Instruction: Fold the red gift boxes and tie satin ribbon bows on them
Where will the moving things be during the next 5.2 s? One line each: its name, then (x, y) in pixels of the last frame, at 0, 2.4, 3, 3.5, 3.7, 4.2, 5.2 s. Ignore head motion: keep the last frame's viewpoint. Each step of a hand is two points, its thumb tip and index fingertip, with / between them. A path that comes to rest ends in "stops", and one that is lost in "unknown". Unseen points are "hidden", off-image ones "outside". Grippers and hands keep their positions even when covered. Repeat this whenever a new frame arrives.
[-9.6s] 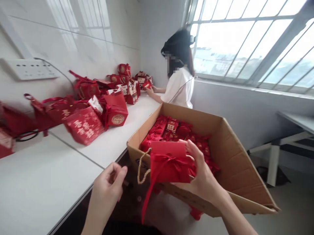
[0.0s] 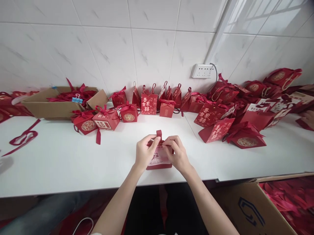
triangular red gift box with pink picture panel: (159, 155) (120, 131) stops
red gift box with gold lettering and red cord handle: hidden (163, 158) (165, 162) (168, 164) (168, 164) (170, 165) (168, 160)
left hand: (159, 138)/(160, 140) (133, 157)/(128, 148) (156, 154)/(153, 154) (158, 158)/(154, 161) (159, 158)/(155, 162) (163, 160)/(165, 157) (132, 122)/(136, 129)
right hand: (165, 145)/(162, 146) (172, 166)/(166, 141) (182, 149)/(177, 149) (181, 147)/(180, 152) (181, 146)/(179, 152) (183, 146)/(181, 152) (227, 114)/(223, 124)

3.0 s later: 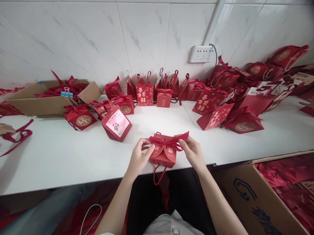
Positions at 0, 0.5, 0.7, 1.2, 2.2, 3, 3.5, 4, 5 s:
red gift box with gold lettering and red cord handle: (163, 151) (166, 153) (166, 153) (168, 154) (165, 150) (156, 145) (155, 145) (156, 148) (157, 149)
left hand: (154, 145)/(151, 145) (156, 148)/(152, 151) (157, 149)/(153, 153) (161, 150)/(163, 147) (125, 113)/(131, 121) (154, 132)/(154, 132) (154, 132)/(155, 137) (153, 134)/(154, 139) (151, 137)/(153, 141)
right hand: (180, 138)/(175, 138) (179, 136)/(178, 141) (179, 136)/(177, 141) (180, 135)/(179, 141) (226, 98)/(222, 110) (163, 133)/(161, 134) (160, 136)/(159, 138) (159, 136)/(159, 138) (160, 139)/(161, 142)

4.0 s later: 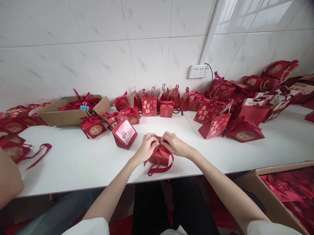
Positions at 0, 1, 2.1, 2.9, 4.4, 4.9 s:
left hand: (157, 141)/(158, 145) (155, 144)/(157, 148) (148, 132)/(146, 134) (143, 126)/(145, 131) (141, 115)/(144, 114) (155, 103)/(155, 111)
right hand: (162, 142)/(162, 145) (163, 145)/(164, 148) (169, 149)/(168, 150) (169, 149)/(168, 151) (183, 104)/(180, 110) (167, 108)/(167, 114)

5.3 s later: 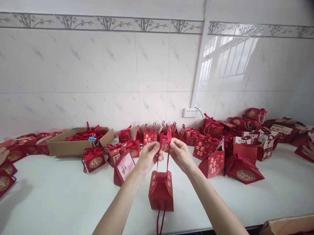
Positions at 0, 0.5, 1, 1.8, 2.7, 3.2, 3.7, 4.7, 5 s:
red gift box with gold lettering and red cord handle: (161, 191) (165, 192) (166, 191) (167, 190) (166, 188) (167, 190) (166, 190) (168, 195) (168, 197)
left hand: (162, 144)/(160, 149) (165, 144)/(167, 147) (165, 142)/(167, 150) (170, 149)/(168, 158) (139, 163)/(140, 168) (134, 179)/(135, 185) (156, 181)/(153, 186) (155, 192)/(148, 201) (156, 191)/(155, 193)
right hand: (169, 142)/(168, 146) (166, 145)/(167, 148) (168, 148)/(170, 150) (172, 155)/(171, 153) (199, 167)/(198, 167) (208, 185)/(213, 183) (178, 178)/(178, 185) (178, 184)/(177, 192) (166, 182)/(164, 184)

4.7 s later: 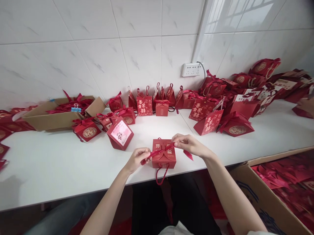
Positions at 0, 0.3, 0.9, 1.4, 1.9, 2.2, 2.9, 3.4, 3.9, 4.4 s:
left hand: (151, 152)/(145, 160) (152, 152)/(151, 153) (154, 147)/(155, 149) (163, 138)/(163, 139) (160, 145)/(161, 147) (162, 146)/(163, 150) (161, 143)/(162, 152) (157, 144)/(158, 149) (154, 151)/(154, 153) (157, 155)/(157, 159)
right hand: (174, 144)/(173, 150) (162, 144)/(159, 146) (163, 144)/(160, 142) (164, 146)/(160, 148) (165, 143)/(163, 144) (166, 143)/(164, 145) (167, 148)/(166, 149) (172, 146)/(169, 149) (176, 143)/(175, 147) (154, 142)/(154, 147)

